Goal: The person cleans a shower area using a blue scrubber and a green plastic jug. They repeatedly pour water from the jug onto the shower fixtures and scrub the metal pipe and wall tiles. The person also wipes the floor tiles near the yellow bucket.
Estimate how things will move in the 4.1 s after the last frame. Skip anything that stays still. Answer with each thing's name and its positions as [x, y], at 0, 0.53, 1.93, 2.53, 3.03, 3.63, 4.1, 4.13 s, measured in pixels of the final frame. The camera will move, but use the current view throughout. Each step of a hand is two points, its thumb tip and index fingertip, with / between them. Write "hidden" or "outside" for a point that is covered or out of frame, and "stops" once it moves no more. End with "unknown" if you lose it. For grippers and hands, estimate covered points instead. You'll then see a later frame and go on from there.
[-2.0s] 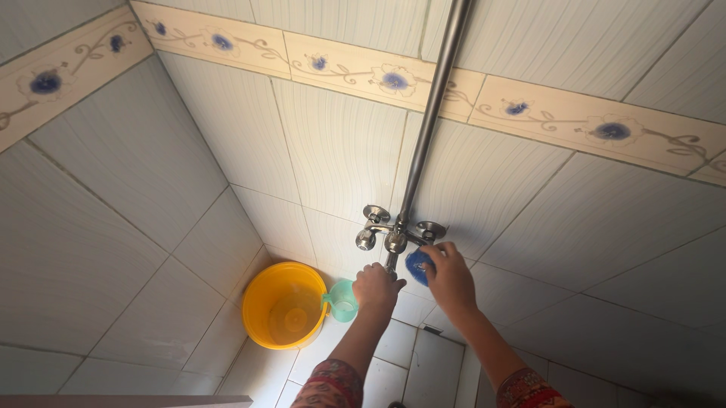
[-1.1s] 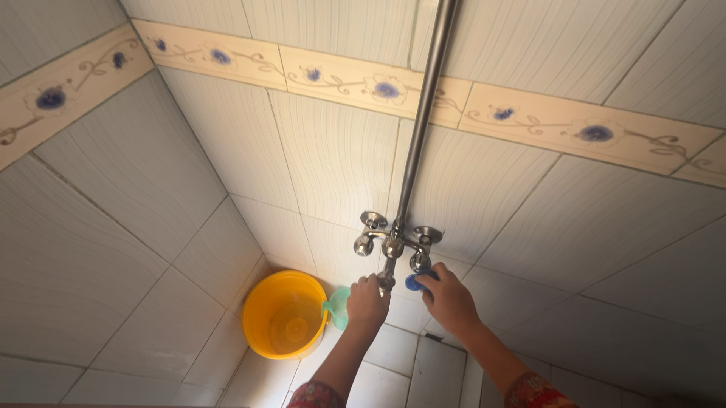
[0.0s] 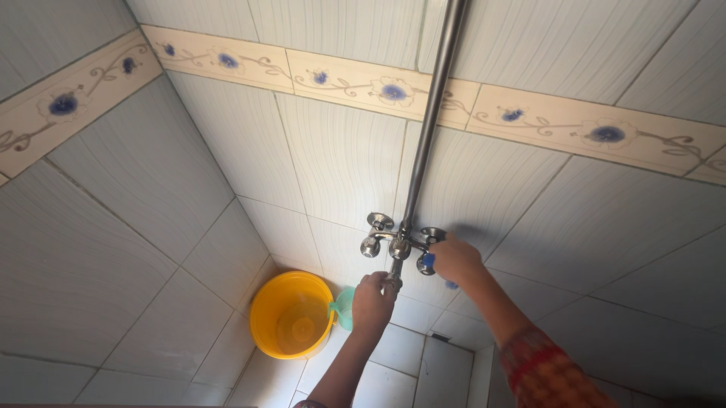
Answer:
blue mesh scrubber: [433, 264] [383, 277] [382, 236] [365, 233] [386, 266] [388, 267] [405, 233] [405, 232]
left hand: [390, 285]/[386, 276] [360, 259]/[386, 260] [381, 248]/[380, 237] [370, 240]/[361, 230] [389, 271]/[382, 262] [390, 270]/[378, 260] [404, 234]/[401, 222] [405, 234]/[402, 221]
right hand: [433, 260]/[428, 254] [388, 266]/[391, 260] [400, 257]/[398, 240] [405, 260]/[397, 238] [404, 258]/[396, 238] [405, 258]/[397, 238] [405, 256]/[405, 248] [405, 255]/[406, 249]

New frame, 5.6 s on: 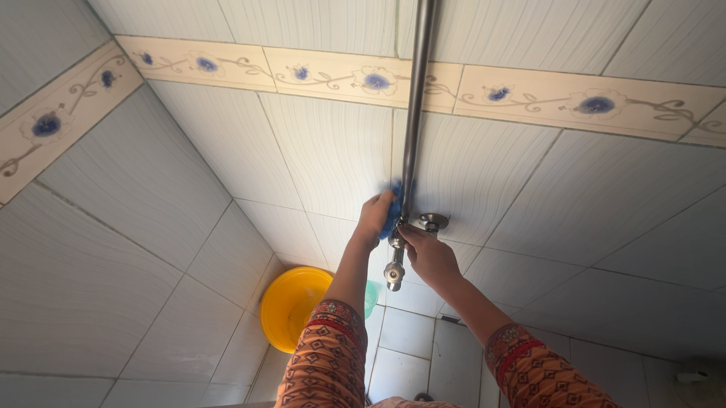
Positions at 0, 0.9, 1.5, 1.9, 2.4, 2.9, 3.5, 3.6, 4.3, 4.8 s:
blue mesh scrubber: [392, 210] [394, 186] [398, 236] [394, 239] [385, 251] [390, 269] [383, 268] [380, 268] [377, 269] [375, 192]
left hand: [391, 191]/[399, 198] [397, 185]/[396, 182] [404, 254]/[403, 232] [400, 252]/[388, 236] [392, 264]/[381, 246] [392, 284]/[374, 238] [380, 281]/[372, 241] [377, 280]/[372, 243] [374, 279]/[373, 250] [379, 197]/[368, 184]
right hand: [409, 245]/[400, 227] [406, 251]/[399, 226] [430, 259]/[429, 247] [430, 272]/[431, 250] [423, 274]/[423, 253] [423, 278]/[425, 249] stops

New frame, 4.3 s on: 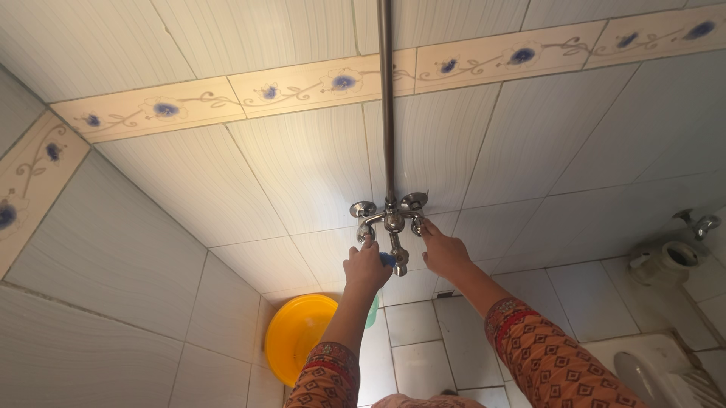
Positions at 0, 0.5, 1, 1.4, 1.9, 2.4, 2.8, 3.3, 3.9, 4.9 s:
blue mesh scrubber: [386, 261] [366, 189] [386, 171] [385, 173] [383, 173] [380, 120] [380, 157] stops
left hand: [387, 270]/[375, 246] [372, 192]/[356, 185] [398, 166]/[386, 162] [399, 167]/[387, 161] [400, 169]/[384, 167] [399, 118]/[380, 113] [398, 156]/[378, 154] [400, 150]/[382, 151] [397, 152]/[376, 156] [398, 156]/[376, 154]
right hand: [427, 256]/[425, 226] [426, 256]/[422, 228] [431, 258]/[425, 229] [426, 256]/[423, 230] [383, 85]/[390, 57] [379, 71]/[386, 70] [382, 70]/[388, 69] [380, 68]/[386, 67] [380, 71]/[387, 72] [379, 71]/[387, 74]

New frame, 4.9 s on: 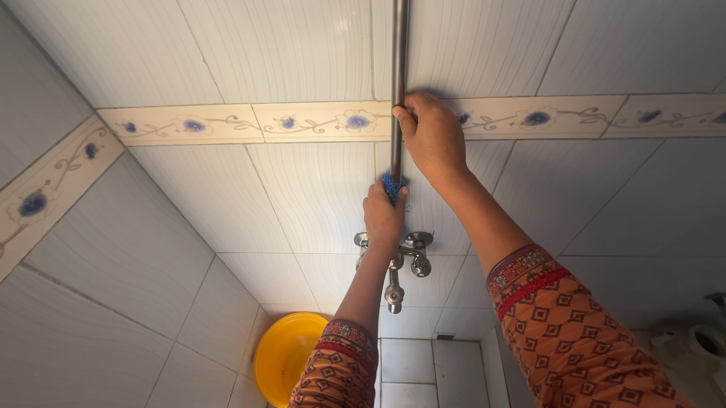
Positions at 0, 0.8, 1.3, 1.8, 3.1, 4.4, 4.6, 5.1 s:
blue mesh scrubber: [392, 187] [391, 221] [394, 213] [386, 231] [363, 268] [387, 233] [383, 230] [383, 239]
left hand: [407, 190]/[387, 185] [405, 224]/[389, 219] [407, 217]/[391, 204] [399, 243]/[383, 233] [359, 255]/[359, 258] [383, 225]/[387, 224] [382, 220]/[383, 228] [378, 219]/[380, 231]
right hand: [396, 110]/[404, 114] [396, 110]/[404, 113] [395, 107]/[402, 112] [404, 186]/[406, 174] [421, 266]/[418, 254] stops

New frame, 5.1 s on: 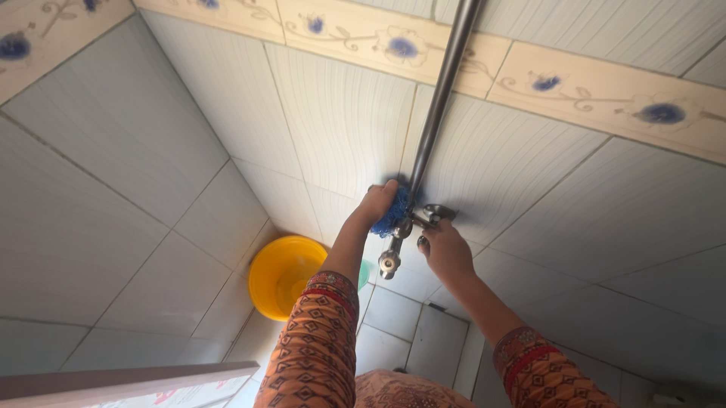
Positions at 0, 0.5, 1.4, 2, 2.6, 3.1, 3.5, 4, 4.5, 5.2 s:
blue mesh scrubber: [392, 207] [413, 180] [404, 182] [392, 226] [455, 250] [419, 228] [421, 224] [423, 227] [435, 230] [396, 259]
left hand: [394, 184]/[394, 197] [399, 166]/[402, 159] [417, 181]/[406, 169] [397, 215]/[382, 212] [418, 252]/[410, 233] [393, 236]/[402, 226] [395, 237]/[404, 228] [390, 241]/[404, 222] [381, 250]/[387, 233] [383, 276]/[384, 252]
right hand: [421, 250]/[425, 241] [419, 250]/[423, 240] [418, 249]/[423, 240] [424, 245]/[426, 237] [453, 249]/[458, 239] [411, 238]/[412, 205] [420, 237]/[411, 217] [424, 236]/[420, 218] [435, 241]/[431, 224] [396, 274]/[389, 255]

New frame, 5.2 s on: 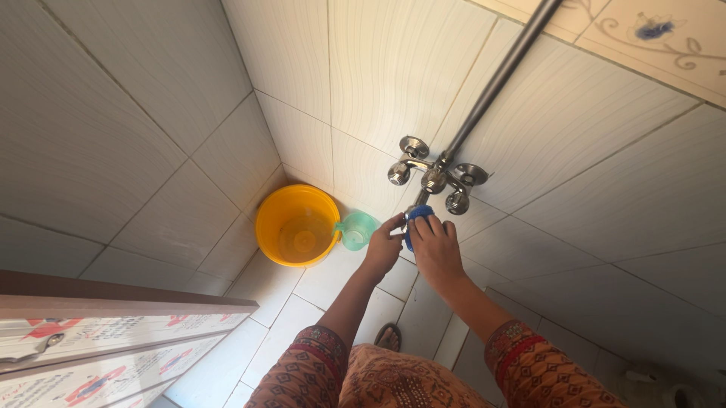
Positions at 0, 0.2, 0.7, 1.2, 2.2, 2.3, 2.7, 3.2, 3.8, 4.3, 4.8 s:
blue mesh scrubber: [417, 222] [419, 220] [415, 221] [413, 219] [414, 224] [406, 226] [432, 249] [408, 263] [417, 216] [416, 218] [411, 204]
left hand: [398, 237]/[402, 213] [397, 238]/[401, 214] [395, 238]/[399, 216] [396, 241]/[404, 220] [396, 241]/[402, 228] [396, 243]/[402, 230] [392, 235]/[404, 235] [399, 248]/[408, 248] [413, 227]/[420, 213] [412, 224]/[410, 203] [409, 199]/[403, 197]
right hand: [415, 237]/[411, 217] [421, 236]/[416, 214] [414, 240]/[411, 216] [410, 232]/[408, 218] [411, 236]/[410, 221] [411, 230]/[410, 223] [444, 221]/[433, 229] [406, 235]/[409, 238] [445, 211]/[443, 199] stops

